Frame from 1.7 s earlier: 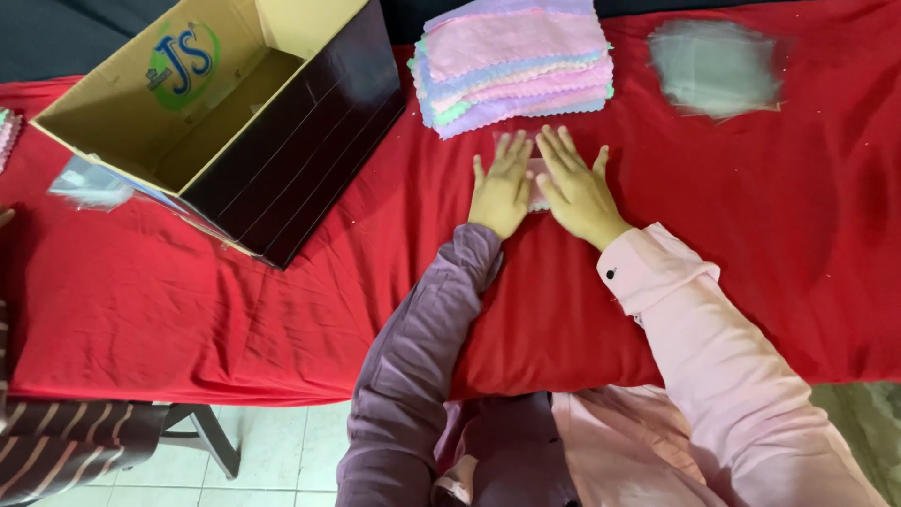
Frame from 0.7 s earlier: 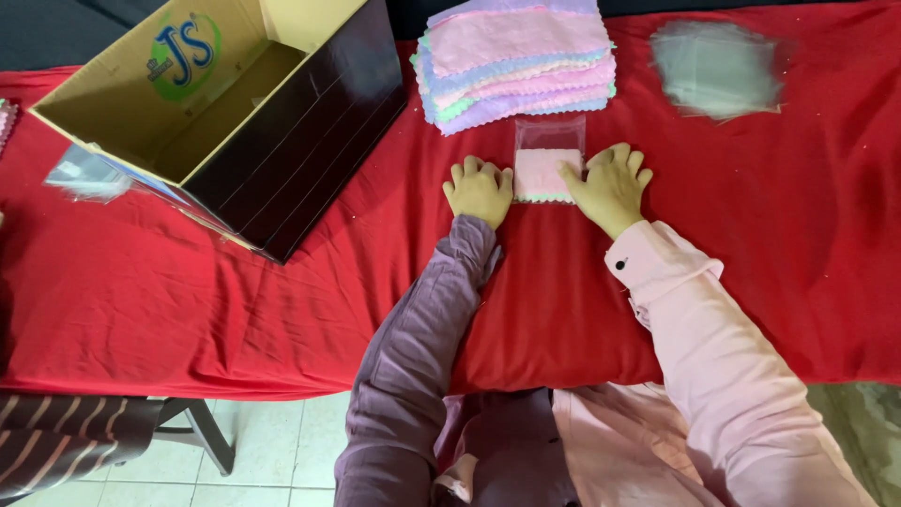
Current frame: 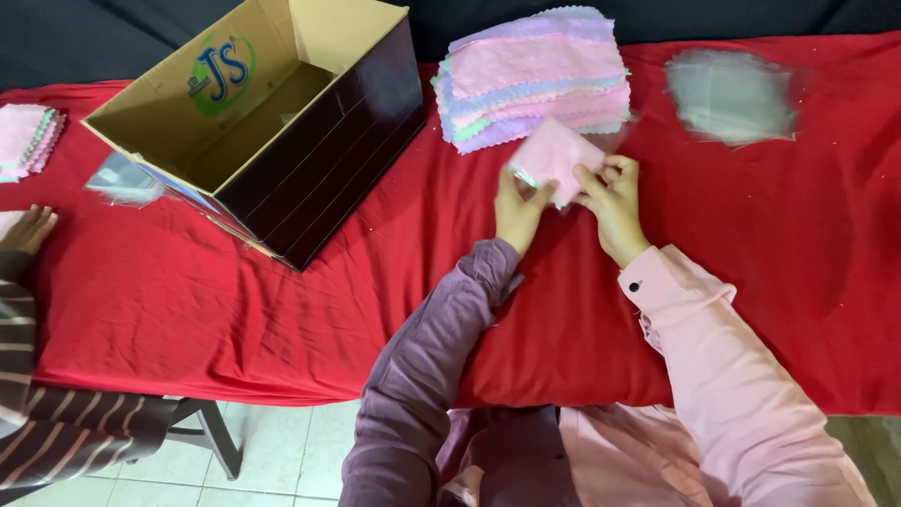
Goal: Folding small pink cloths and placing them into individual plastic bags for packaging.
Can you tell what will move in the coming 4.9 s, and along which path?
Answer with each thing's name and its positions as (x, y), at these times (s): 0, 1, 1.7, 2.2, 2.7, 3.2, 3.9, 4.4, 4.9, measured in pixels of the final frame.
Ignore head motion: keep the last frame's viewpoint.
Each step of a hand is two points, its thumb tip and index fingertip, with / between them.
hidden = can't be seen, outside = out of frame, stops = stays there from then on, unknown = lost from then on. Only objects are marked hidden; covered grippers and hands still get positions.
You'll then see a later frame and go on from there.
pink and lilac two-sided cloth: (532, 65) (532, 65) (534, 68) (573, 12) (616, 108) (553, 181) (557, 191) (549, 195) (546, 198)
left hand: (555, 183)/(520, 160) (319, 69)/(298, 59) (468, 86)/(462, 80) outside (645, 16)/outside (486, 207)/(497, 170) (485, 183)/(474, 159) (485, 188)/(467, 159) (486, 195)/(478, 162)
right hand: (579, 166)/(607, 158) (568, 183)/(571, 173) (564, 185)/(566, 177) (599, 161)/(589, 162) (663, 131)/(629, 135) (600, 184)/(614, 169) (621, 171)/(630, 159) (628, 177)/(634, 151) (615, 194)/(612, 157)

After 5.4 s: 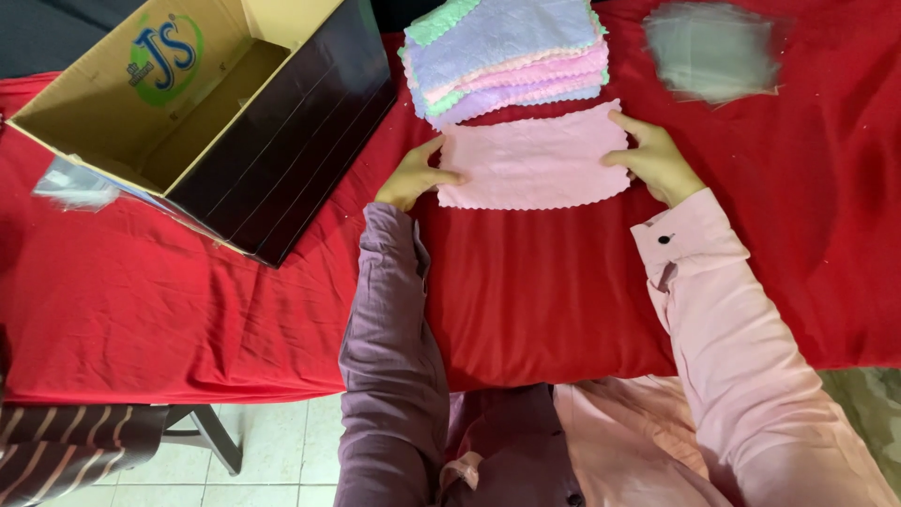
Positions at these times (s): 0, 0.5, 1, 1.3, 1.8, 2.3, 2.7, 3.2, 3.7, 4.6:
left hand: (469, 179)/(442, 138) (449, 142)/(431, 114) (533, 179)/(539, 151) (528, 166)/(527, 143) (479, 147)/(456, 132) (526, 173)/(520, 138) (533, 178)/(531, 149) (535, 173)/(529, 145) (618, 177)/(618, 143) (506, 150)/(492, 125)
right hand: (601, 158)/(613, 112) (623, 125)/(632, 102) (541, 185)/(540, 146) (554, 165)/(553, 139) (591, 141)/(609, 116) (543, 168)/(539, 130) (553, 163)/(547, 138) (623, 134)/(633, 109) (627, 139)/(611, 116) (627, 139)/(617, 115)

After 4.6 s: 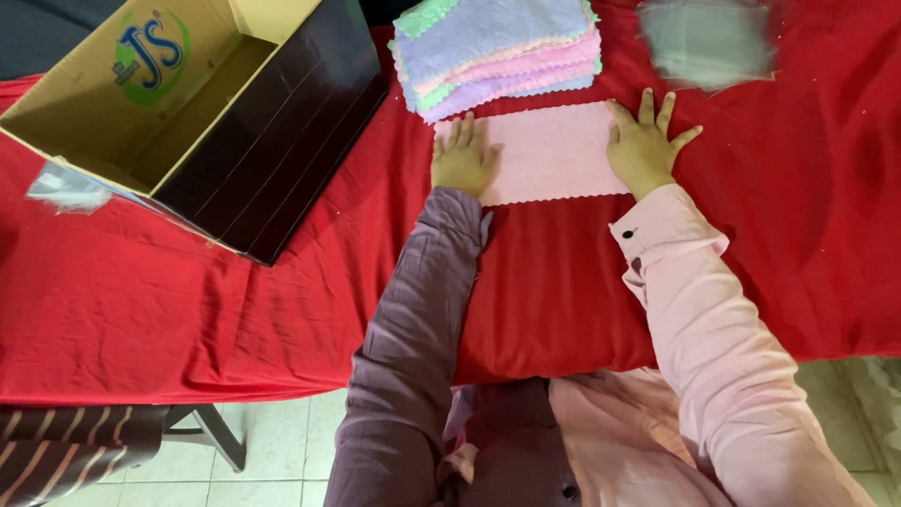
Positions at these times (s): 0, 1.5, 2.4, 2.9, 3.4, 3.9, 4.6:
left hand: (497, 140)/(483, 115) (621, 138)/(618, 117) (539, 184)/(514, 124) (473, 154)/(438, 123) (555, 174)/(553, 137) (535, 152)/(528, 124) (460, 137)/(440, 116)
right hand: (618, 126)/(607, 102) (624, 132)/(628, 102) (636, 145)/(602, 111) (636, 143)/(602, 111) (538, 142)/(536, 108) (545, 142)/(553, 117) (561, 133)/(575, 107)

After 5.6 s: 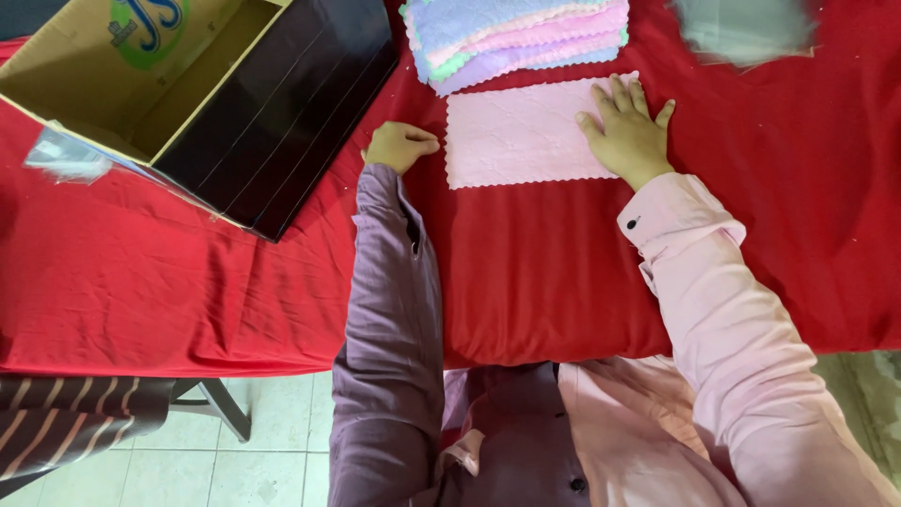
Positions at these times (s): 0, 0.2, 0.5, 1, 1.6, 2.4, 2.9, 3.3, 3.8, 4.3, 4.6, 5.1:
left hand: (440, 144)/(438, 142) (443, 141)/(442, 137) (435, 138)/(441, 144) (391, 131)/(396, 124) (436, 145)/(440, 150) (525, 97)/(534, 108) (527, 89)/(530, 80) (520, 64)/(520, 75) (534, 85)/(543, 84) (539, 93)/(542, 93) (578, 158)/(555, 102) (569, 195)/(556, 109)

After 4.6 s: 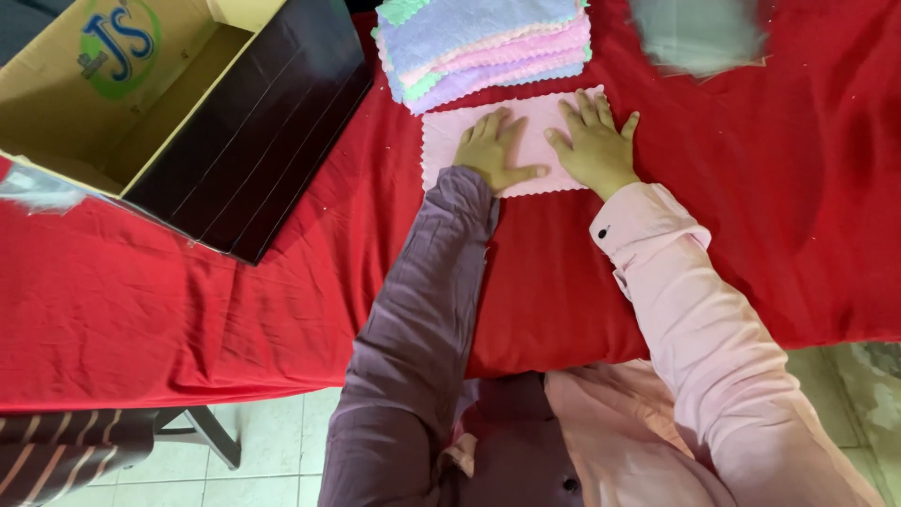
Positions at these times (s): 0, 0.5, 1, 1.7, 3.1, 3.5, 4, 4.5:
pink and lilac two-sided cloth: (520, 144) (519, 144) (520, 145) (520, 145) (517, 147) (523, 145) (524, 141) (509, 76)
left hand: (548, 169)/(525, 116) (542, 207)/(525, 124) (544, 188)/(524, 125) (542, 178)/(520, 125) (462, 126)/(431, 121) (431, 125)/(439, 117) (435, 117)/(435, 119) (418, 94)/(424, 95)

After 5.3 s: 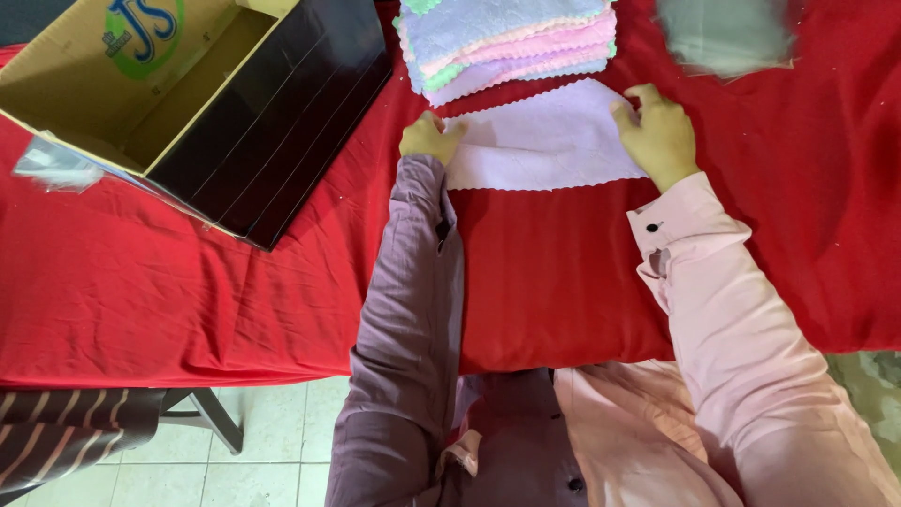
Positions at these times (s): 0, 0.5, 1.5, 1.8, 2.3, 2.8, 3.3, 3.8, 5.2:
left hand: (463, 123)/(442, 135) (469, 128)/(462, 110) (449, 142)/(448, 127) (523, 131)/(519, 104) (529, 135)/(516, 109) (476, 116)/(439, 104) (560, 170)/(533, 120) (561, 168)/(534, 121) (528, 150)/(514, 117)
right hand: (618, 104)/(628, 97) (611, 124)/(629, 71) (614, 121)/(628, 89) (564, 129)/(571, 88) (573, 127)/(583, 100) (585, 122)/(598, 95) (585, 123)/(599, 95) (585, 122)/(599, 95) (535, 156)/(535, 122)

